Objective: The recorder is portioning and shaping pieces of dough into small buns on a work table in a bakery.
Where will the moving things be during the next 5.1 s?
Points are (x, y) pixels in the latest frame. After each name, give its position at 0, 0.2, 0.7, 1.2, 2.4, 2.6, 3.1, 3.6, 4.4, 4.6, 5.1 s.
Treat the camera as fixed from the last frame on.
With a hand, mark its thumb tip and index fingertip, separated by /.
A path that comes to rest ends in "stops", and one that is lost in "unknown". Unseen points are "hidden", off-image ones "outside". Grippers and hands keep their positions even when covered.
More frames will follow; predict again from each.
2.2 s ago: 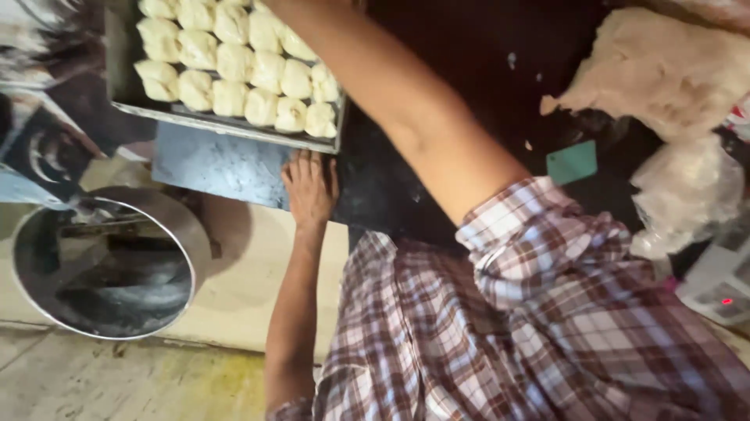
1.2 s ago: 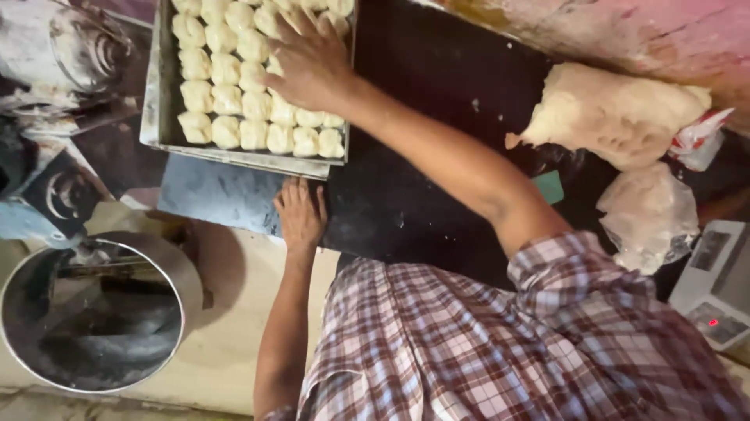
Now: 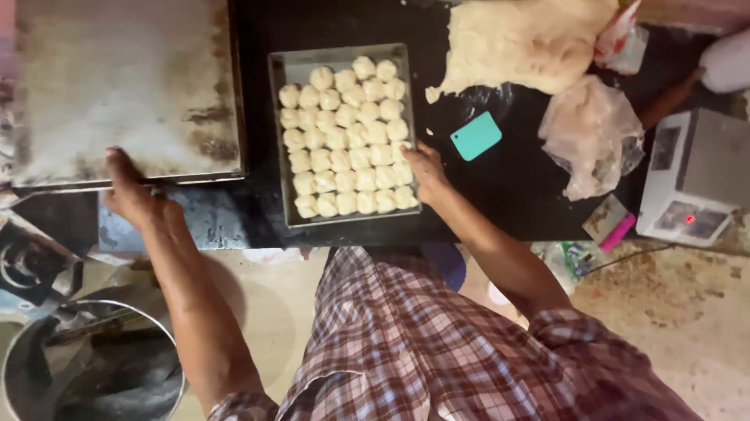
metal tray of dough balls: (345, 136) (323, 131) (323, 131) hidden hidden hidden hidden hidden hidden hidden hidden
upturned metal baking tray: (127, 82) (127, 68) (307, 89) (317, 116) (330, 222) (330, 222) (330, 222) (330, 222) hidden hidden hidden
metal tray of dough balls: hidden (140, 90) (140, 90) (140, 90) (329, 117) (329, 124) (330, 122) (298, 207) hidden hidden hidden
upturned metal baking tray: hidden hidden hidden hidden (143, 88) (144, 95) (122, 59) (322, 104) (330, 129) (325, 134) (245, 111)
deep metal dough tray: hidden hidden hidden hidden hidden hidden (197, 129) (197, 129) (147, 93) (137, 87) (137, 122)
batch of dough balls: hidden hidden hidden hidden hidden hidden (180, 148) (180, 148) (145, 96) (132, 88) (127, 122)
left hand: (115, 154)/(125, 161) (119, 136)/(115, 146) (306, 168)/(292, 169) (294, 217)/(302, 231) (206, 191)/(177, 194) (162, 160)/(168, 165) (118, 95)/(128, 86) (335, 184)/(332, 181) (150, 163)/(132, 157) (103, 151)/(113, 146) (75, 221)/(75, 184)
right hand: (398, 151)/(395, 140) (366, 120)/(384, 96) (373, 123)/(380, 108) (373, 158)/(393, 130) (389, 130)/(394, 119) (392, 133)/(394, 127) (392, 131)/(398, 123) (392, 112)/(406, 76) (415, 153)/(399, 132) (394, 160)/(396, 136) (311, 99)/(327, 87)

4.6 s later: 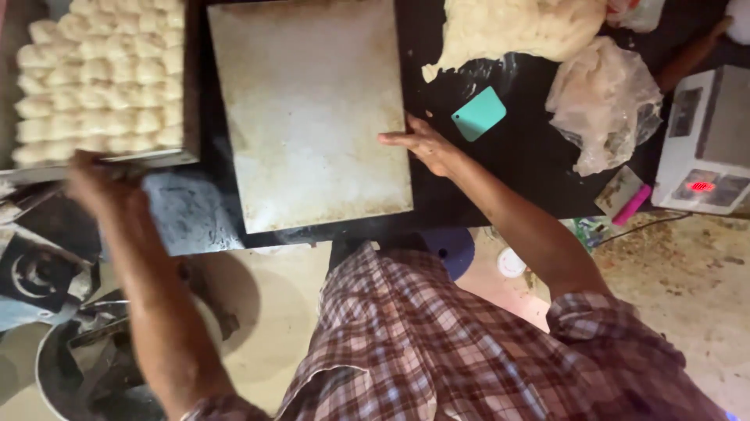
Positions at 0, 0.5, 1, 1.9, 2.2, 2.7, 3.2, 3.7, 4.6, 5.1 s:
upturned metal baking tray: (314, 115) (229, 96) (139, 91) stops
deep metal dough tray: (100, 80) (86, 120) (196, 133) (225, 117) (245, 122) (612, 21) (446, 35) (442, 23) outside outside
batch of dough balls: (103, 80) (81, 119) (219, 123) (229, 118) (234, 122) (482, 2) hidden hidden (451, 10) (451, 10)
left hand: (84, 147)/(94, 141) (43, 226)/(45, 186) (229, 218)/(183, 220) (134, 178)/(107, 168) (127, 188)/(125, 198) (357, 119)/(344, 91) (345, 101)/(329, 89) (365, 95)/(349, 90) outside (385, 115)/(384, 106)
right hand: (382, 140)/(386, 114) (289, 79)/(308, 65) (185, 160)/(152, 104) (278, 111)/(289, 57) (300, 109)/(295, 109) (536, 78)/(600, 23) (486, 109)/(507, 95) (505, 81)/(511, 91) (416, 54)/(431, 11) (440, 91)/(441, 93)

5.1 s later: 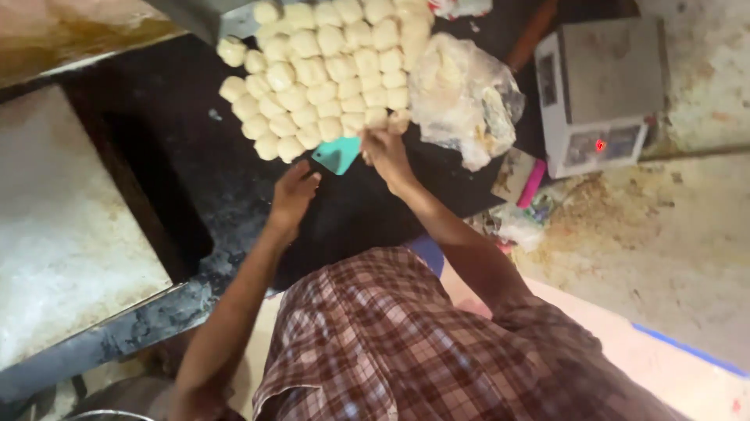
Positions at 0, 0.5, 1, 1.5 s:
teal plastic dough scraper: (336, 153) (339, 135) (165, 125) (151, 122)
small dough ball: (398, 120) (391, 110) (373, 153) (365, 152)
left hand: (312, 173)/(310, 165) (333, 141)/(336, 145) (180, 145)/(180, 153) (362, 174)/(329, 133)
right hand: (357, 134)/(360, 134) (380, 129)/(383, 120) (384, 158)/(385, 127) (369, 154)/(360, 144)

